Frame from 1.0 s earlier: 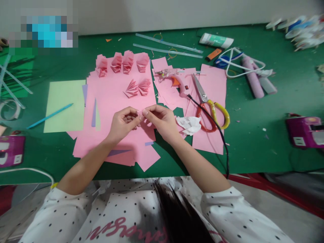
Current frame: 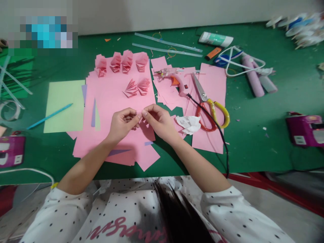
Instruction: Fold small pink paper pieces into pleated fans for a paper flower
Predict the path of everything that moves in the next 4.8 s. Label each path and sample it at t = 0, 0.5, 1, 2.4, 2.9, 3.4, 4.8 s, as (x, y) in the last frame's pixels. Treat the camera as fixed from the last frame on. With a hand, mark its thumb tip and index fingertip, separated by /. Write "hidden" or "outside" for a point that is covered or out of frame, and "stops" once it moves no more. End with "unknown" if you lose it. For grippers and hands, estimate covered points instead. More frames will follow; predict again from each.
left hand: (146, 115)/(138, 119) (145, 116)/(139, 119) (143, 115)/(141, 117) (140, 113)/(137, 118) stops
right hand: (141, 111)/(143, 116) (140, 114)/(144, 115) (141, 115)/(143, 114) (139, 117)/(142, 116) (139, 116)/(142, 114) (140, 114)/(143, 113) (141, 112)/(144, 109)

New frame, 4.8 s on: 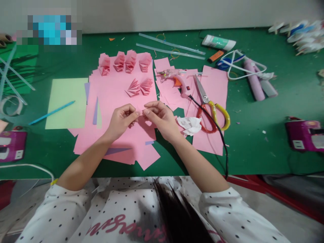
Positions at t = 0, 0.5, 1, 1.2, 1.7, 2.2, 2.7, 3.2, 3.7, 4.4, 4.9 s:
small pink paper piece: (141, 113) (139, 116) (140, 116) (141, 116) (141, 118) (142, 117) (145, 117) (142, 117) (142, 116) (149, 110) (140, 119)
left hand: (142, 113)/(135, 118) (138, 115)/(132, 119) (142, 113)/(134, 119) (143, 113)/(136, 119) (143, 122)/(132, 125) (145, 116)/(137, 123) (148, 123)/(142, 124) (143, 116)/(138, 122) (140, 113)/(134, 120) (134, 105)/(136, 119) (127, 101)/(130, 116)
right hand: (143, 111)/(146, 109) (139, 113)/(143, 122) (140, 113)/(143, 124) (139, 115)/(145, 123) (139, 114)/(145, 125) (143, 111)/(147, 121) (145, 109)/(149, 119) (141, 109)/(146, 121) (142, 107)/(146, 122) (146, 110)/(153, 114) (141, 111)/(149, 123)

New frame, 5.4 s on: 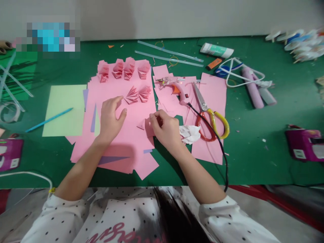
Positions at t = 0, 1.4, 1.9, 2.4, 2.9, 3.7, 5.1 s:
small pink paper piece: (148, 126) (148, 126) (148, 118) (138, 121) (144, 121) stops
left hand: (126, 109)/(124, 99) (131, 109)/(128, 91) (131, 122)/(126, 94) (141, 125)/(140, 101) (148, 122)/(142, 126) (142, 123)/(140, 125) (143, 123)/(142, 127)
right hand: (151, 115)/(152, 122) (147, 118)/(146, 121) (147, 115)/(148, 114) (141, 120)/(143, 117) (147, 115)/(146, 113) (143, 123)/(145, 119) (143, 126)/(144, 121)

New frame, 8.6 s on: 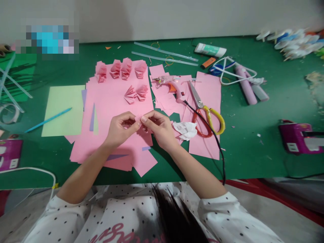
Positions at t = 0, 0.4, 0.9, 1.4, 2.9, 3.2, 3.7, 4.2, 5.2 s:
left hand: (142, 122)/(137, 126) (144, 119)/(138, 121) (145, 121)/(140, 121) (141, 119)/(140, 119) (144, 122)/(141, 121) (144, 122)/(141, 121) (144, 122)/(139, 120) (147, 123)/(141, 122) (139, 117)/(137, 121)
right hand: (141, 117)/(143, 122) (142, 119)/(141, 122) (144, 118)/(141, 116) (142, 119)/(140, 118) (142, 120)/(141, 121) (142, 121)/(142, 120) (141, 123)/(140, 120) (144, 121)/(143, 123) (146, 119)/(138, 111)

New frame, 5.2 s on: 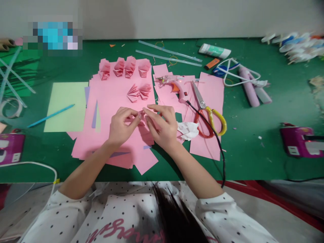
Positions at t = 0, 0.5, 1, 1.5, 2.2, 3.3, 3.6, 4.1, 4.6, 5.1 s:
right hand: (149, 118)/(142, 109) (145, 119)/(143, 117) (145, 118)/(142, 117) (146, 119)/(141, 118) (147, 113)/(146, 110) (142, 119)/(144, 117) (142, 120)/(144, 118) (142, 119)/(144, 117) (141, 121)/(143, 119) (140, 121)/(145, 121)

